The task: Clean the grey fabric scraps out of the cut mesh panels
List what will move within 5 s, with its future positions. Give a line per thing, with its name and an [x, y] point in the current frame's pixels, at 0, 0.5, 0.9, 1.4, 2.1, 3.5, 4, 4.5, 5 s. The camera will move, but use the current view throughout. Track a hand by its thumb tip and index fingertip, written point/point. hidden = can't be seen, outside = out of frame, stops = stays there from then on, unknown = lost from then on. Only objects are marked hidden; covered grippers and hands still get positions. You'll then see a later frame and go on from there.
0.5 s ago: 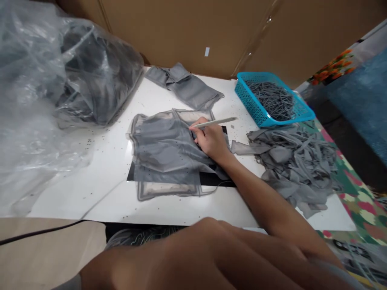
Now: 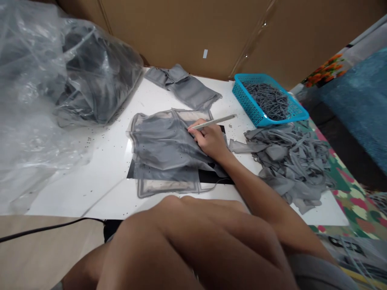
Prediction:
long flat metal tool: [212, 122] [215, 123] [214, 134] [210, 146] [214, 129] [213, 137] [201, 145] [223, 141] [221, 142]
right hand: [192, 129]/[190, 132] [189, 133]/[189, 136] [189, 139]/[189, 141] [188, 140]/[186, 143] [188, 136]/[189, 139] [189, 138]/[188, 140] [188, 134]/[185, 137] [194, 146]/[194, 147] [192, 149]/[193, 151]

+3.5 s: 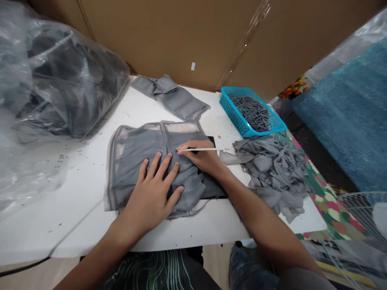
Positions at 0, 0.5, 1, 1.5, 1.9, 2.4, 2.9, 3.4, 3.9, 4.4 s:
long flat metal tool: [203, 150] [190, 157] [213, 155] [210, 155] [209, 165] [197, 173] [210, 156] [206, 154] [203, 167] [224, 137]
left hand: [179, 185]/[178, 164] [179, 185]/[178, 165] [181, 186]/[173, 155] [181, 191]/[172, 151] [182, 192]/[172, 152] [183, 193]/[173, 151] [181, 193]/[172, 149] [182, 177]/[171, 143] [182, 178]/[171, 143] [179, 180]/[169, 144]
right hand: [178, 151]/[177, 153] [177, 147]/[174, 149] [184, 161]/[184, 161] [182, 163]/[182, 165] [181, 166]/[181, 167] [183, 158]/[178, 163] [180, 160]/[180, 162] [180, 161]/[180, 164] [179, 163]/[177, 165] [196, 147]/[197, 149]

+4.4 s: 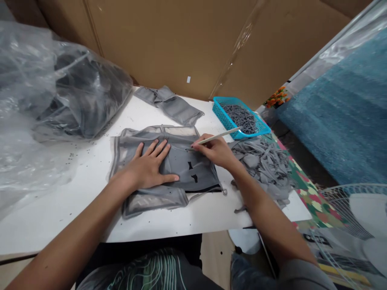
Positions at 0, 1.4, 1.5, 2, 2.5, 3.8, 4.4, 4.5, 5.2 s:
long flat metal tool: [216, 137] [221, 157] [230, 150] [232, 154] [229, 161] [231, 156] [231, 157] [230, 163] [235, 159]
left hand: [178, 176]/[168, 145] [199, 177]/[202, 164] [199, 177]/[202, 164] [200, 178]/[204, 164] [199, 177]/[203, 163] [199, 179]/[203, 167] [199, 179]/[203, 167] [199, 179]/[203, 167] [201, 170]/[195, 146]
right hand: [193, 146]/[194, 149] [206, 152]/[201, 154] [207, 153]/[204, 154] [209, 157]/[207, 161] [208, 159]/[205, 162] [208, 160]/[207, 163] [209, 160]/[206, 163] [208, 160]/[204, 164] [208, 156]/[207, 156]

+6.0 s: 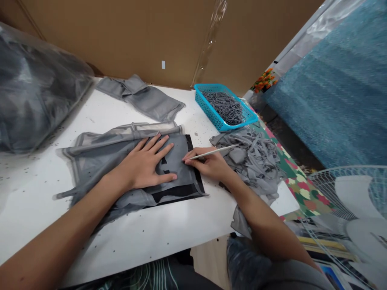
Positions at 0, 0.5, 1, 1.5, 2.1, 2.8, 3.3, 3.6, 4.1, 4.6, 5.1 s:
long flat metal tool: [213, 151] [198, 171] [208, 144] [202, 161] [212, 144] [210, 150] [212, 155] [206, 176] [213, 153] [211, 157] [212, 157]
grey cut mesh panel: [132, 165] [130, 165] [129, 167] [130, 165] [130, 168] [128, 167] [126, 167] [125, 167] [125, 167] [124, 164] hidden
left hand: [176, 176]/[173, 143] [177, 176]/[172, 143] [179, 188]/[173, 149] stops
right hand: [185, 161]/[185, 163] [186, 157]/[182, 161] [183, 149]/[183, 152] [182, 153]/[179, 156] [186, 147]/[186, 150] [184, 160]/[184, 162] [183, 162]/[183, 163] [184, 161]/[180, 165] [183, 159]/[183, 162] [183, 166]/[184, 169] [184, 166]/[185, 170]

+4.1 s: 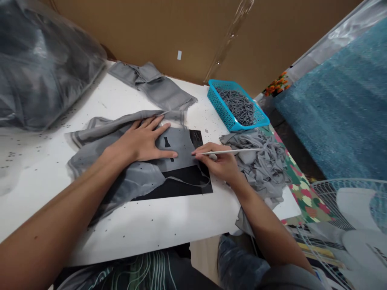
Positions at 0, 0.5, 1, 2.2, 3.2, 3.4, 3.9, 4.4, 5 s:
long flat metal tool: [227, 151] [224, 155] [224, 156] [186, 154] [183, 157] [184, 139] [185, 142] [174, 163] [182, 139]
grey cut mesh panel: [134, 156] [134, 153] hidden [129, 157] stops
left hand: [178, 153]/[169, 123] [182, 162]/[179, 137] unknown
right hand: [196, 154]/[195, 157] [195, 161]/[194, 164] [196, 161]/[195, 165] [155, 168]/[157, 171] [156, 156]/[154, 160] [155, 151]/[156, 153] [156, 153]/[156, 155] [154, 149]/[155, 154] [156, 150]/[156, 153]

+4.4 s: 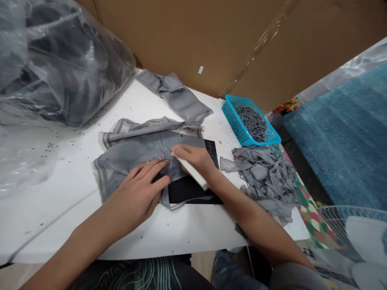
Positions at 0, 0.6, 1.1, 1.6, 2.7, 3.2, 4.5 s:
long flat metal tool: [191, 171] [202, 149] [202, 157] [206, 155] [202, 149] [204, 153] [222, 148]
right hand: [174, 155]/[173, 159] [176, 156]/[175, 159] [175, 158]/[174, 162] [178, 161]/[177, 163] [177, 153]/[176, 157] [175, 159]/[176, 161] [193, 143]/[192, 146]

